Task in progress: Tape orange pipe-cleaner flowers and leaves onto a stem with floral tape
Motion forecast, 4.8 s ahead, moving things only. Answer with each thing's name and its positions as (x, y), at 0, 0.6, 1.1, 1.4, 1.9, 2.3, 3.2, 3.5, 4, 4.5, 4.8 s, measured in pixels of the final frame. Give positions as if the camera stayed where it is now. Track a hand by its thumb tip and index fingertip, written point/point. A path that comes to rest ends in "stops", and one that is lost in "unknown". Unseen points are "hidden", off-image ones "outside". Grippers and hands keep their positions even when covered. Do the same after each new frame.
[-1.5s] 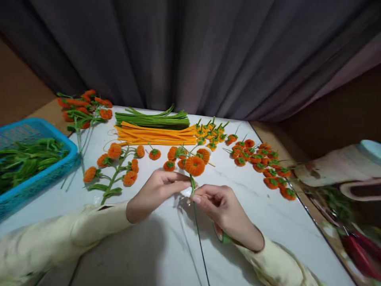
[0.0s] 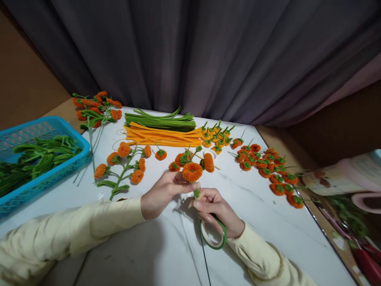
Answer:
orange pipe-cleaner flower sprig on wire stem: (195, 188) (193, 187) (191, 187) (192, 189) (193, 192) (196, 193) (205, 194) (204, 195) (205, 193) stops
roll of green floral tape: (213, 231) hidden hidden hidden hidden (223, 227) (215, 245) (214, 244) (214, 239) stops
left hand: (201, 186)/(197, 185) (198, 183)/(196, 182) (199, 181)/(194, 184) (197, 184)/(195, 185) (198, 189)/(195, 192) (200, 188)/(197, 192) (206, 207)/(206, 206) (206, 207)/(203, 201) (207, 201)/(204, 219) (208, 206)/(207, 217) (209, 208)/(207, 216)
right hand: (193, 203)/(195, 206) (192, 200)/(195, 212) (191, 205)/(194, 208) (197, 206)/(199, 216) (201, 212)/(203, 223) (196, 205)/(202, 216) (200, 222)/(201, 230) (199, 222)/(200, 231) (202, 216)/(202, 225) (204, 221)/(203, 228) (204, 221)/(204, 228)

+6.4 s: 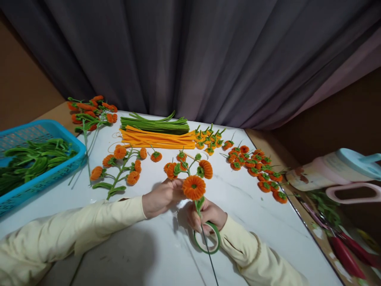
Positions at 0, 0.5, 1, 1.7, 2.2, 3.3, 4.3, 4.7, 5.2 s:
orange pipe-cleaner flower sprig on wire stem: (196, 199) (197, 194) (193, 192) (190, 186) (186, 182) (186, 180) (188, 179) (189, 180) (188, 185)
roll of green floral tape: (207, 237) (206, 233) (204, 231) (203, 229) (203, 226) (206, 215) (205, 216) stops
left hand: (197, 196)/(194, 194) (198, 199)/(200, 197) (197, 205)/(205, 196) (192, 192)/(201, 187) (189, 182)/(188, 191) (190, 182)/(192, 190) (186, 181)/(188, 187) (189, 171)/(186, 162) (191, 182)/(181, 175)

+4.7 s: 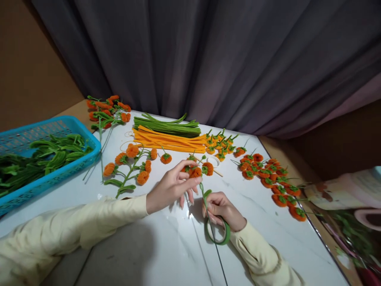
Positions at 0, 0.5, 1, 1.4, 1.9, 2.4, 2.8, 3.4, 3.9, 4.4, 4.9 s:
roll of green floral tape: (218, 230) (217, 229) (218, 230) (218, 231) (218, 228) (214, 230) (218, 230) (220, 234) (218, 233) (226, 235) (235, 239)
left hand: (203, 178)/(199, 167) (205, 190)/(193, 181) (204, 178)/(198, 186) (206, 183)/(198, 189) (206, 201)/(204, 192) (209, 199)/(203, 205) (208, 197)/(202, 207) (205, 195)/(202, 195) (208, 193)/(203, 194) (203, 194)/(199, 191) (204, 194)/(199, 198)
right hand: (205, 203)/(204, 214) (204, 203)/(203, 214) (205, 203)/(203, 213) (205, 202)/(206, 213) (210, 201)/(212, 211) (204, 204)/(204, 215) (205, 203)/(204, 213) (209, 209)/(207, 218) (206, 208)/(203, 218) (203, 207)/(202, 221) (205, 209)/(206, 223)

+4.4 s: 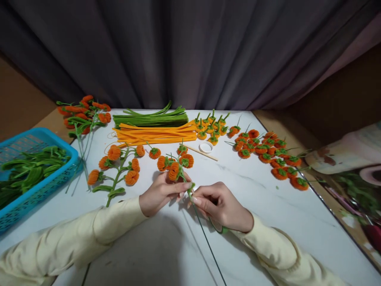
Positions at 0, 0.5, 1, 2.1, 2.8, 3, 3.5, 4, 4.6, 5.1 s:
orange pipe-cleaner flower sprig on wire stem: (186, 182) (187, 182) (188, 183) (188, 181) (200, 167) (191, 172) (186, 178) (195, 168) (186, 172) (183, 173)
roll of green floral tape: (219, 223) (228, 226) (221, 230) (219, 228) hidden hidden hidden (220, 219) (208, 220) (202, 220)
left hand: (191, 185)/(188, 181) (193, 184)/(190, 189) (195, 185)/(192, 190) (185, 172)/(181, 186) (191, 164)/(197, 167) (191, 166)/(193, 168) (191, 170)/(188, 167) (160, 139)/(161, 156) (171, 164)/(174, 159) (175, 161)/(177, 165)
right hand: (191, 198)/(195, 212) (193, 201)/(198, 213) (197, 205)/(198, 212) (191, 197)/(197, 205) (214, 190)/(209, 195) (205, 201)/(197, 200) (197, 197)/(194, 205) (202, 189)/(203, 198) (192, 191)/(194, 199) (187, 190)/(191, 199)

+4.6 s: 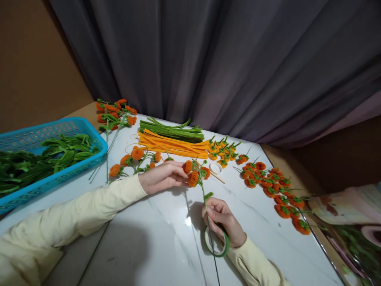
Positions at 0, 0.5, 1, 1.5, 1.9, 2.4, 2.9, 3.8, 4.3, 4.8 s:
orange pipe-cleaner flower sprig on wire stem: (202, 187) (197, 187) (196, 194) (196, 194) (198, 195) (196, 195) (199, 191) (198, 192) stops
roll of green floral tape: (216, 239) (209, 238) (209, 241) (210, 243) stops
left hand: (191, 177)/(194, 173) (195, 174)/(193, 179) (196, 178)/(195, 187) (195, 180)/(195, 186) (201, 195)/(199, 195) (203, 202)/(201, 191) (200, 201)/(188, 188) (200, 195)/(204, 195) (201, 196)/(202, 197) (201, 193)/(198, 194)
right hand: (204, 206)/(203, 215) (199, 205)/(198, 214) (198, 206)/(196, 217) (198, 208)/(196, 218) (198, 209)/(197, 218) (199, 210)/(197, 220) (201, 207)/(200, 217) (201, 211)/(198, 221) (201, 211)/(199, 220) (199, 210)/(194, 218)

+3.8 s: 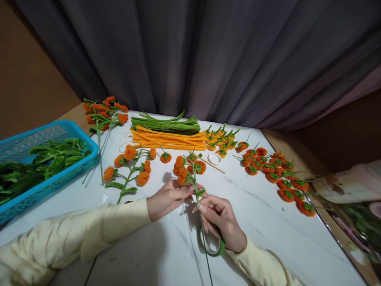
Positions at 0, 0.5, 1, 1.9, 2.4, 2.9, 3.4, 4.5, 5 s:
orange pipe-cleaner flower sprig on wire stem: (195, 185) (196, 187) (194, 186) (195, 187) (193, 187) (194, 191) (195, 190) (194, 195) (197, 195)
roll of green floral tape: (211, 239) (212, 240) (210, 238) (211, 237) (218, 237) (220, 237) (220, 240) hidden (219, 238)
left hand: (197, 188)/(202, 188) (198, 190)/(200, 190) (198, 187)/(196, 187) (199, 186)/(197, 190) (200, 189)/(193, 197) (203, 195)/(194, 196) (201, 193)/(202, 190) (204, 201)/(198, 198) (205, 201)/(196, 202)
right hand: (199, 205)/(198, 214) (199, 204)/(198, 213) (197, 204)/(194, 212) (199, 199)/(195, 210) (198, 203)/(190, 209) (197, 205)/(196, 215) (199, 200)/(197, 215) (205, 211)/(200, 218) (201, 208)/(208, 224)

